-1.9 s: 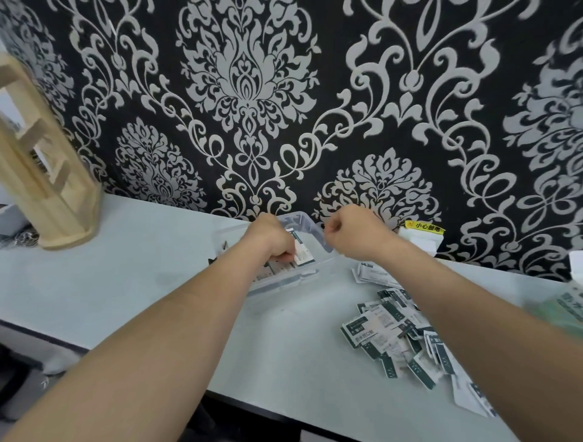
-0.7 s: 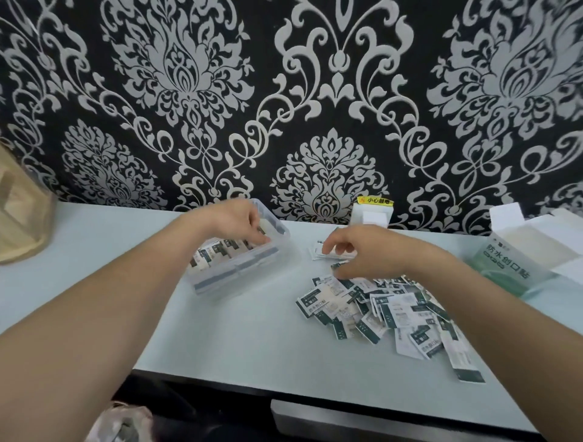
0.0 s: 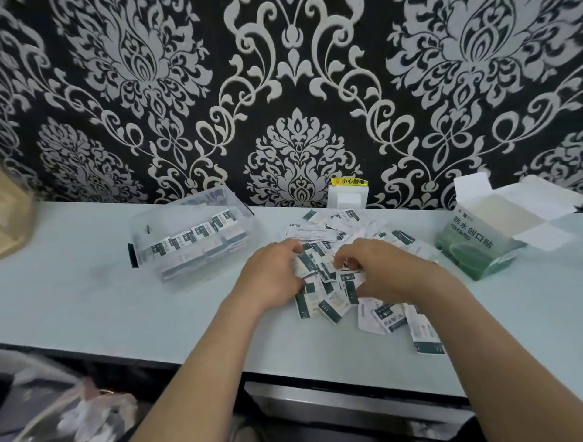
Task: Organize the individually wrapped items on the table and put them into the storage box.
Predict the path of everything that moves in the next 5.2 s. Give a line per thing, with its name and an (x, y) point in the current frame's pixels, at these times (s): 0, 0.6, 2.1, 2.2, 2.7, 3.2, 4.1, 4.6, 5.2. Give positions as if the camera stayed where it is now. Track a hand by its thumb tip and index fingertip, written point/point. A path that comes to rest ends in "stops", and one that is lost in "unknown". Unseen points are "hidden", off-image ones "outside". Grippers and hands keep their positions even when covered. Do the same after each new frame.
stack of wrapped bandages: (308, 264) (269, 258) (324, 228) (323, 239) (328, 275) (344, 240) (334, 245) (350, 226) (339, 246)
left hand: (305, 278)/(303, 248) (258, 263)/(260, 256) (316, 220)/(307, 230) (313, 217)/(307, 207) (336, 323)/(340, 219) (289, 268)/(268, 245) (272, 249)/(265, 232) (359, 269)/(333, 195) (361, 282)/(343, 186)
right hand: (356, 285)/(332, 264) (353, 246)/(352, 237) (322, 223)/(306, 220) (328, 224)/(312, 223) (316, 244)/(298, 239) (339, 237)/(329, 216) (327, 228)/(315, 234) (337, 201)/(330, 220) (320, 208)/(313, 224)

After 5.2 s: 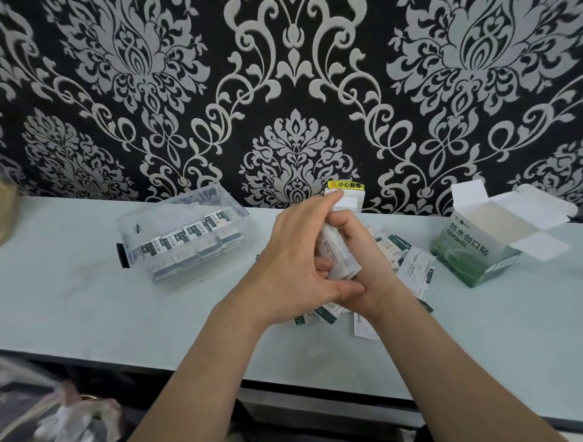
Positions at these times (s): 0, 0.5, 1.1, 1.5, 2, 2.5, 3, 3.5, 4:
stack of wrapped bandages: (337, 251) (322, 250) (294, 247) (222, 213) (195, 213) (186, 207) (205, 222) (201, 224) (200, 229)
left hand: (359, 288)/(343, 190) (349, 274)/(333, 215) (285, 232)/(291, 228) (213, 202)/(222, 196) (187, 205)/(179, 194) (190, 219)/(176, 191) (194, 231)/(184, 202) (185, 220)/(184, 209) (198, 238)/(190, 230)
right hand: (318, 211)/(312, 228) (301, 248)/(290, 250) (286, 228)/(269, 244) (220, 208)/(218, 214) (191, 226)/(191, 216) (180, 233)/(200, 228) (219, 210)/(209, 215) (220, 216)/(221, 227) (201, 217)/(199, 229)

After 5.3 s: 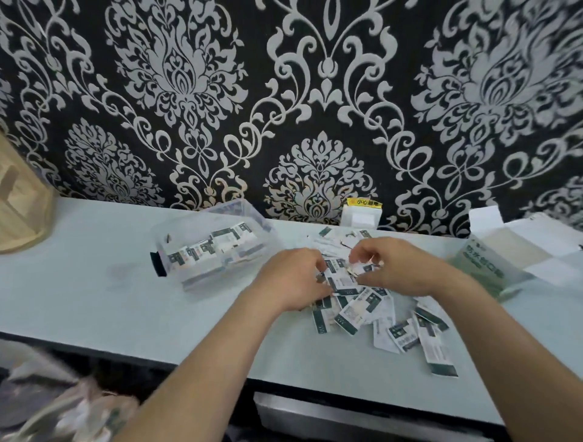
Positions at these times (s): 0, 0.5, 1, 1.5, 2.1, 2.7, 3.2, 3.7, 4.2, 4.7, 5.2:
stack of wrapped bandages: (339, 275) (338, 263) (356, 262) (422, 260) (358, 257) (421, 255) (399, 261) (358, 263) (340, 276) (331, 274) (305, 261)
left hand: (332, 288)/(325, 271) (341, 272)/(327, 244) (354, 262)/(342, 249) (353, 307)/(356, 277) (350, 265)/(341, 244) (360, 284)/(347, 276) (343, 299)/(325, 298) (364, 277)/(346, 245) (354, 306)/(348, 241) (306, 258)/(326, 252) (299, 231)/(305, 246)
right hand: (354, 280)/(348, 264) (359, 294)/(356, 276) (348, 243)/(331, 246) (413, 243)/(398, 244) (350, 237)/(332, 246) (411, 231)/(398, 229) (377, 243)/(367, 239) (341, 246)/(327, 245) (327, 279)/(318, 272) (323, 275)/(306, 267) (307, 257)/(305, 251)

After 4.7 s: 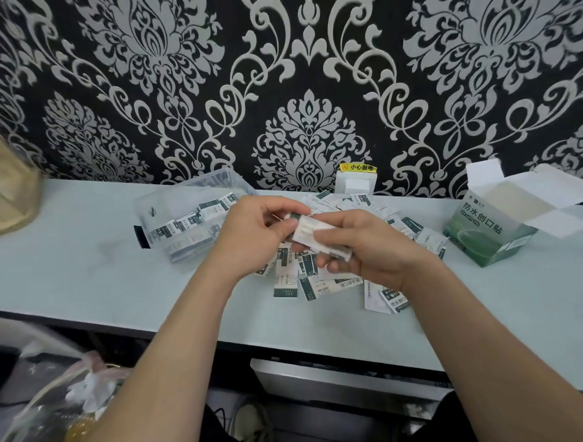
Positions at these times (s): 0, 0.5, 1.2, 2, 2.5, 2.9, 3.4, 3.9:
stack of wrapped bandages: (319, 237) (290, 226) (171, 172) (179, 197) (177, 211) (173, 214) (178, 216) (180, 215)
left hand: (292, 223)/(312, 213) (284, 194)/(291, 210) (197, 151)/(199, 162) (176, 204)/(190, 197) (174, 199)/(193, 192) (165, 212)/(173, 214) (171, 225)/(173, 219) (168, 206)/(178, 207)
right hand: (310, 238)/(292, 231) (294, 222)/(292, 215) (196, 196)/(202, 190) (202, 214)/(193, 222) (201, 218)/(198, 225) (198, 220)/(194, 227) (200, 213)/(195, 219) (204, 209)/(190, 212)

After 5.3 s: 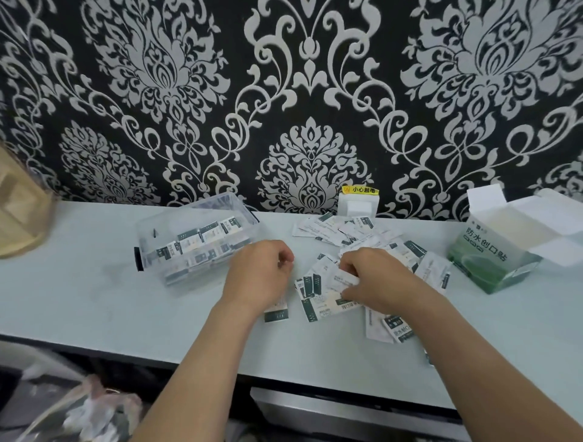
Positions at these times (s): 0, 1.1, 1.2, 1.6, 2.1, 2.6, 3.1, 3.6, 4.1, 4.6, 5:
stack of wrapped bandages: (339, 278) (329, 240) (348, 225) (331, 242) (357, 248) (340, 250) (326, 256) (322, 257) (321, 247) (311, 254) (308, 256)
left hand: (291, 259)/(295, 256) (332, 287)/(315, 264) (312, 270)/(303, 252) (325, 272)/(333, 243) (324, 281)/(323, 262) (277, 238)/(279, 224) (305, 227)/(305, 202) (315, 244)/(320, 226) (312, 239)/(318, 226) (316, 209)/(309, 240) (295, 196)/(302, 214)
right hand: (341, 291)/(347, 278) (328, 240)/(324, 238) (347, 227)/(341, 222) (330, 235)/(315, 241) (361, 250)/(358, 242) (329, 224)/(329, 239) (315, 238)/(301, 250) (318, 231)/(302, 249) (326, 236)/(318, 238) (303, 244)/(299, 256) (296, 245)/(291, 256)

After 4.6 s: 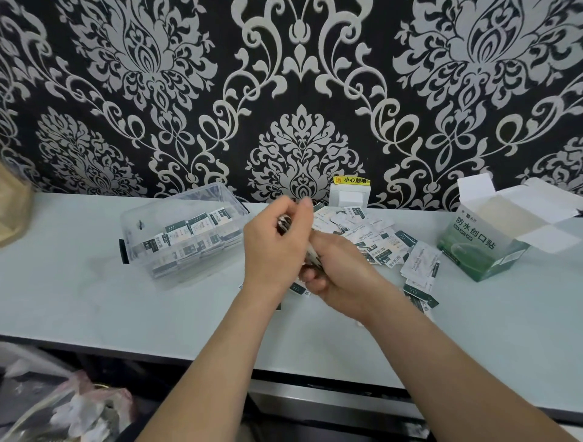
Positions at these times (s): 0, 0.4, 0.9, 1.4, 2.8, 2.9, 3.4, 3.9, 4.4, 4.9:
stack of wrapped bandages: (302, 244) (302, 245) (305, 237) (277, 226) (168, 241) (168, 241) (178, 236) (149, 244) stops
loose pile of wrapped bandages: (369, 237) (369, 237) (369, 237) (369, 237) (369, 237) (369, 237) (369, 237) (369, 237) (358, 242) (336, 264)
left hand: (308, 198)/(300, 230) (286, 185)/(294, 204) (322, 260)/(315, 216) (252, 214)/(270, 203) (141, 222)/(155, 230) (141, 227)/(138, 236) (156, 214)/(173, 224) (335, 277)/(329, 239) (361, 213)/(357, 201) (335, 242)/(324, 245)
right hand: (294, 234)/(290, 247) (287, 235)/(282, 246) (293, 229)/(293, 237) (288, 218)/(272, 224) (168, 245)/(172, 236) (164, 246)/(171, 235) (193, 219)/(183, 221) (343, 258)/(339, 230) (372, 252)/(388, 219) (347, 269)/(345, 229)

